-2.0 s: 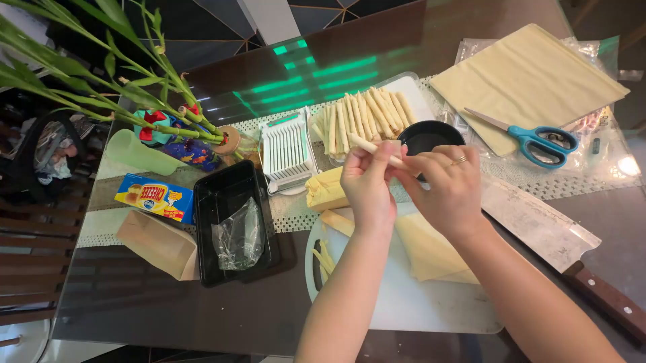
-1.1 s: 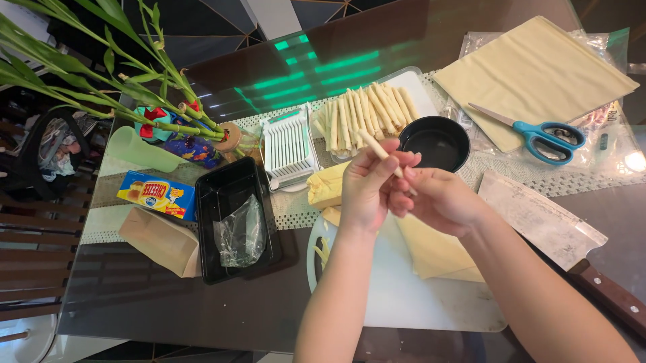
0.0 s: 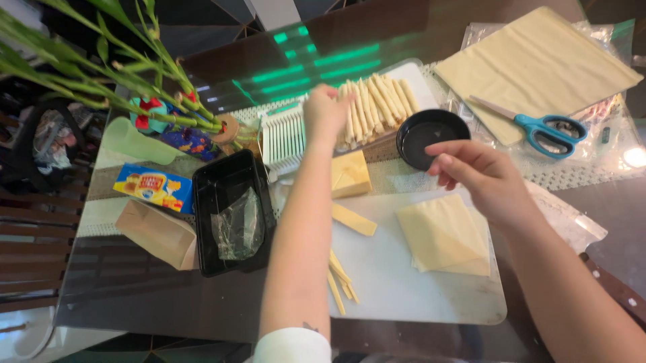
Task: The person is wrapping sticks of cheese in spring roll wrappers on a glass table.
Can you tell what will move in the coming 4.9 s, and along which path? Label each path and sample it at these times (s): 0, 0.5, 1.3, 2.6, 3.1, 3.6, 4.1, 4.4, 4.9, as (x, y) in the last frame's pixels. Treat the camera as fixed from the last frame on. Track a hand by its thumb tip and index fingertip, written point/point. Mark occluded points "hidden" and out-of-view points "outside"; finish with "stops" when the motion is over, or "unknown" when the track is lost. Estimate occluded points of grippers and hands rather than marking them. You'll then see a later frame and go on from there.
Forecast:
small square spring roll wrapper: (440, 233) (433, 223) (433, 241) (445, 216) (449, 217) (453, 216) (448, 218) stops
left hand: (353, 95)/(338, 92) (417, 201)/(410, 185) (430, 200)/(428, 194) (439, 201)/(431, 179) (446, 203)/(447, 180) (444, 205)/(448, 173) (439, 205)/(450, 167) (436, 203)/(444, 163) (436, 202)/(446, 161)
right hand: (443, 160)/(430, 155) (448, 222)/(457, 194) (421, 218)/(438, 201) (457, 195)/(446, 197) (461, 194)/(450, 197) (456, 195)/(447, 198) (450, 199)/(441, 200) (447, 198)/(437, 201) (441, 204)/(436, 203)

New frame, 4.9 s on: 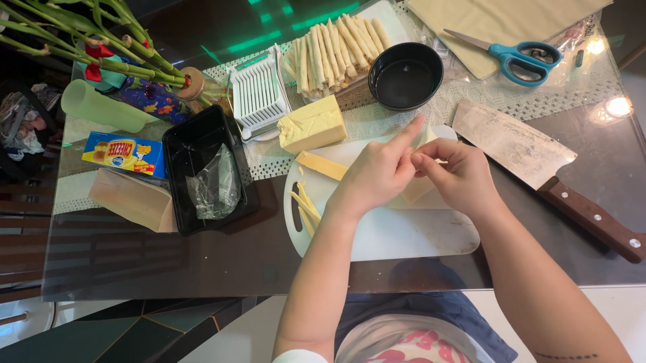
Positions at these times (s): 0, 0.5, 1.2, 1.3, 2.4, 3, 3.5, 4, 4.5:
small square spring roll wrapper: (421, 176) (421, 178) (414, 172) (414, 171) (353, 209) (353, 209) (353, 209) (368, 200) (377, 207)
thin cheese stick: hidden hidden hidden hidden hidden (319, 207) (390, 211) (383, 211) (401, 222)
left hand: (411, 158)/(420, 113) (406, 163)/(411, 107) (401, 157)/(392, 113) (402, 158)/(392, 118) (296, 197)/(297, 184) (310, 219)/(311, 197) (366, 213)/(374, 206) (370, 246)/(368, 233) (401, 254)/(397, 250)
right hand: (418, 159)/(414, 160) (419, 158)/(416, 162) (415, 164)/(414, 166) (420, 160)/(416, 163) (358, 255)/(363, 249) (336, 212)/(345, 203) (420, 214)/(435, 213) (413, 211)/(404, 199) (421, 227)/(415, 216)

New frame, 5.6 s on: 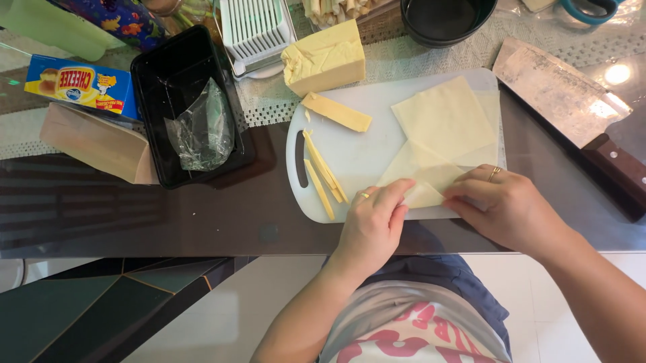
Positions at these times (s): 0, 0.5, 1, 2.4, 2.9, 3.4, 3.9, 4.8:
small square spring roll wrapper: (424, 177) (421, 178) (420, 176) (428, 163) (435, 167) (428, 169) stops
left hand: (403, 207)/(411, 182) (407, 215)/(412, 199) (398, 205)/(411, 197) (417, 196)/(425, 190) (433, 201)/(450, 172) (434, 202)/(449, 171) (382, 197)/(389, 179) (376, 179)/(382, 175)
right hand: (451, 204)/(450, 194) (440, 210)/(442, 200) (443, 194)/(451, 191) (448, 182)/(448, 173) (475, 185)/(481, 174) (464, 187)/(459, 176) (469, 191)/(451, 176) (466, 202)/(449, 180)

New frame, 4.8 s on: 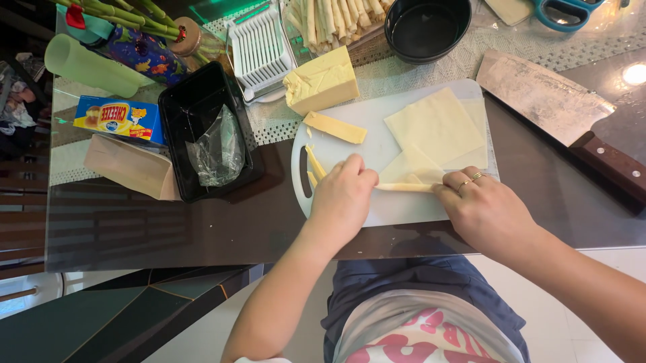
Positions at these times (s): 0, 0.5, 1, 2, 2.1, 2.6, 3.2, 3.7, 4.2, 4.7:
small square spring roll wrapper: (411, 176) (411, 177) (412, 177) (415, 196) (413, 199) (412, 198) (415, 199) (413, 197) (404, 192) (395, 182)
left hand: (368, 187)/(373, 183) (375, 188)/(376, 182) (372, 181)/(370, 174) (381, 220)/(386, 210) (380, 218)/(384, 210) (374, 205)/(390, 202) (384, 217)/(387, 198) (380, 214)/(384, 202) (378, 213)/(384, 185) (389, 224)/(394, 193)
right hand: (455, 206)/(438, 186) (455, 207)/(440, 186) (455, 209)/(439, 186) (447, 229)/(449, 215) (451, 220)/(444, 210) (451, 213)/(431, 203) (454, 227)/(436, 206) (445, 206)/(433, 193) (432, 222)/(416, 191) (409, 207)/(404, 194)

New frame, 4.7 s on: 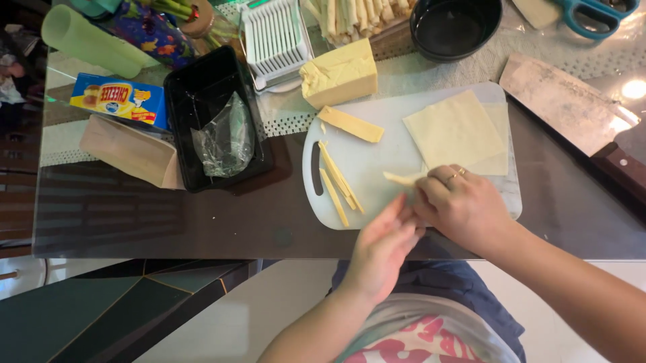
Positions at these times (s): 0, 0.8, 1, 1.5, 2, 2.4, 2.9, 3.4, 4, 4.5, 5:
small square spring roll wrapper: (412, 180) (393, 67) (401, 44) (389, 41) (401, 31) (409, 30) (394, 35) (388, 33) (380, 42) (418, 10) (427, 54)
left hand: (405, 224)/(410, 191) (391, 44)/(402, 37) (404, 36)/(418, 33) (378, 21)/(392, 11) (385, 18)/(403, 3) (411, 31)/(408, 5) (401, 23)/(397, 9) (405, 26)/(400, 8) (378, 31)/(381, 22) (395, 31)/(416, 19) (416, 27)/(429, 20)
right hand: (425, 207)/(421, 193) (440, 63)/(450, 69) (423, 92)/(420, 29) (428, 76)/(451, 67) (427, 62)/(433, 3) (424, 49)/(424, 34) (407, 63)/(412, 58) (400, 67)/(407, 63) (440, 30)/(438, 19) (434, 37)/(434, 3) (431, 50)/(425, 74)

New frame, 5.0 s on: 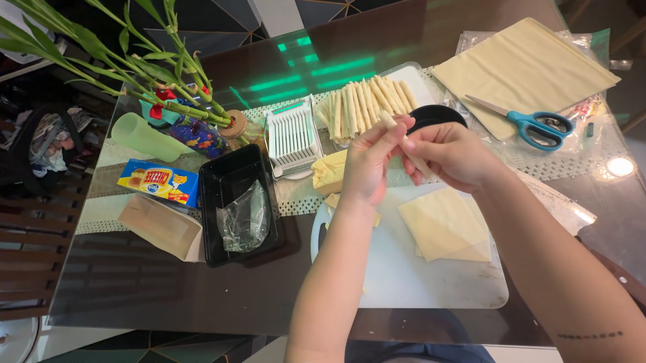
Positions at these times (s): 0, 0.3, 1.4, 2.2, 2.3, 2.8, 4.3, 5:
small square spring roll wrapper: (406, 144) (363, 100) hidden hidden hidden hidden hidden hidden
small square spring roll wrapper: (442, 224) (442, 224) (434, 204) (441, 200) (438, 199) (436, 197) (398, 230) (398, 230)
small square spring roll wrapper: hidden hidden hidden (449, 227) (449, 225) (454, 218) (407, 195) (407, 195)
thin cheese stick: hidden hidden hidden (334, 252) (334, 252) (334, 252) (344, 253) (357, 252)
left hand: (397, 128)/(406, 123) (370, 97)/(372, 95) (409, 190)/(410, 188) (422, 194)/(426, 184) (430, 198)/(429, 186) (424, 189)/(426, 185) (334, 235)/(334, 223) (367, 257)/(368, 240)
right hand: (409, 141)/(406, 157) (376, 116)/(384, 113) (441, 201)/(440, 187) (432, 196)/(431, 193) (433, 193)/(431, 192) (444, 191)/(436, 191) (351, 291)/(359, 273) (374, 278)/(378, 250)

